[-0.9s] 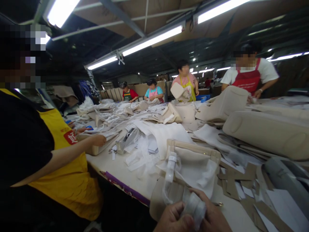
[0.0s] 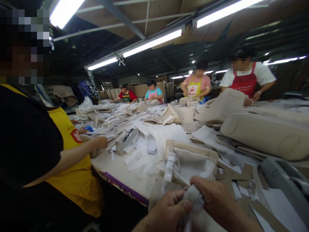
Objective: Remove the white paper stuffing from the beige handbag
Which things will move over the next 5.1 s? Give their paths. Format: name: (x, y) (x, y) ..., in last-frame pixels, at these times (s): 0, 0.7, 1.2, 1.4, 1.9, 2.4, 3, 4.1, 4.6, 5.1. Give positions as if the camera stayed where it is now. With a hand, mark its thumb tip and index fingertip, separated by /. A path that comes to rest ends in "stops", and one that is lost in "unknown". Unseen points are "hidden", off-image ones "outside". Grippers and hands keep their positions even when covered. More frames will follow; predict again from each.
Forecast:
beige handbag: (186, 174) (189, 173) (188, 173) (188, 173) (188, 173) (189, 174) (188, 175) (189, 169) (188, 168) (188, 167)
strap wrapped in white paper: (193, 198) (190, 173) (193, 173) (193, 172) (192, 173) (195, 171) (190, 175) (192, 168) (193, 170) (195, 172)
left hand: (192, 202)/(198, 205) (192, 173)/(191, 182) (197, 173)/(197, 180) (193, 171)/(197, 180) (192, 171)/(193, 177) (194, 171)/(191, 179) (193, 166)/(189, 176) (194, 170)/(192, 174) (195, 167)/(194, 171) (195, 168)/(195, 172)
right hand: (198, 192)/(193, 190) (201, 171)/(192, 163) (202, 172)/(192, 161) (201, 170)/(193, 165) (198, 173)/(192, 166) (203, 174)/(196, 171) (199, 171)/(194, 171) (198, 181)/(197, 188) (205, 173)/(207, 184) (207, 169)/(208, 175)

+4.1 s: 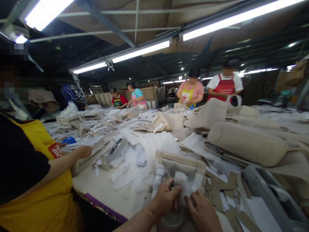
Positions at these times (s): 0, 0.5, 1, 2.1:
strap wrapped in white paper: (181, 184) (183, 185) (185, 187) (191, 199)
left hand: (182, 187)/(181, 190) (184, 181)/(183, 185) (184, 183)/(185, 187) (196, 195)/(197, 196)
right hand: (188, 197)/(187, 204) (195, 187)/(197, 198) (196, 183)/(197, 188) (193, 196)/(191, 204)

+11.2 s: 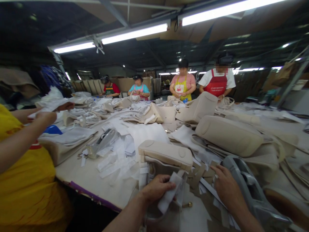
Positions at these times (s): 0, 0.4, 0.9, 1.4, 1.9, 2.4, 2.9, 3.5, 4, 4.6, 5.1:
strap wrapped in white paper: (170, 192) (170, 193) (170, 193) (170, 194) (170, 195) (171, 196) (170, 197) (170, 198) (169, 199) (168, 204) (168, 201)
small tan cardboard strip: hidden hidden hidden (188, 196) (188, 193) (184, 191) (181, 186) (182, 184) (180, 186) (169, 184) (168, 183)
left hand: (176, 186)/(178, 186) (177, 186)/(178, 186) (177, 186)/(178, 187) (177, 187)/(178, 187) (177, 187)/(177, 187) (178, 187)/(176, 185) (177, 190)/(173, 187) (177, 192)/(177, 188) (175, 193)/(177, 188) (175, 195)/(174, 196) (176, 191)/(176, 189)
right hand: (216, 180)/(208, 168) (204, 177)/(194, 176) (204, 175)/(195, 169) (195, 198)/(189, 197) (194, 194)/(189, 196) (189, 190)/(184, 192) (184, 187)/(183, 182) (184, 189)/(182, 177) (200, 210)/(183, 194) (175, 185)/(177, 192) (176, 181)/(170, 184)

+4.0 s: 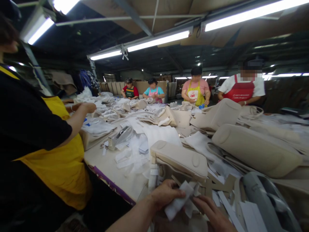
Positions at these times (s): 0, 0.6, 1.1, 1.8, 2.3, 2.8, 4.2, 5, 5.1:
small tan cardboard strip: (192, 191) (181, 187) (179, 185) (184, 189) (186, 190) hidden hidden hidden hidden
left hand: (187, 196)/(188, 192) (186, 199)/(185, 199) (187, 194)/(188, 193) stops
right hand: (212, 222)/(194, 200) (187, 188)/(189, 196) (188, 184)/(182, 187) (188, 188)/(189, 196) (197, 196)/(186, 191) (251, 193)/(242, 179) outside unknown

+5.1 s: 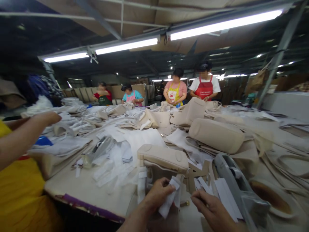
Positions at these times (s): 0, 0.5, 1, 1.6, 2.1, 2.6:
left hand: (175, 188)/(174, 187) (176, 189)/(174, 187) (176, 185)/(173, 187) (175, 183)/(173, 186) (174, 182)/(172, 186) (172, 181)/(174, 186)
right hand: (195, 199)/(197, 208) (178, 186)/(181, 193) (183, 191)/(181, 191) (183, 190)/(182, 191) (176, 186)/(176, 193) (178, 181)/(167, 177)

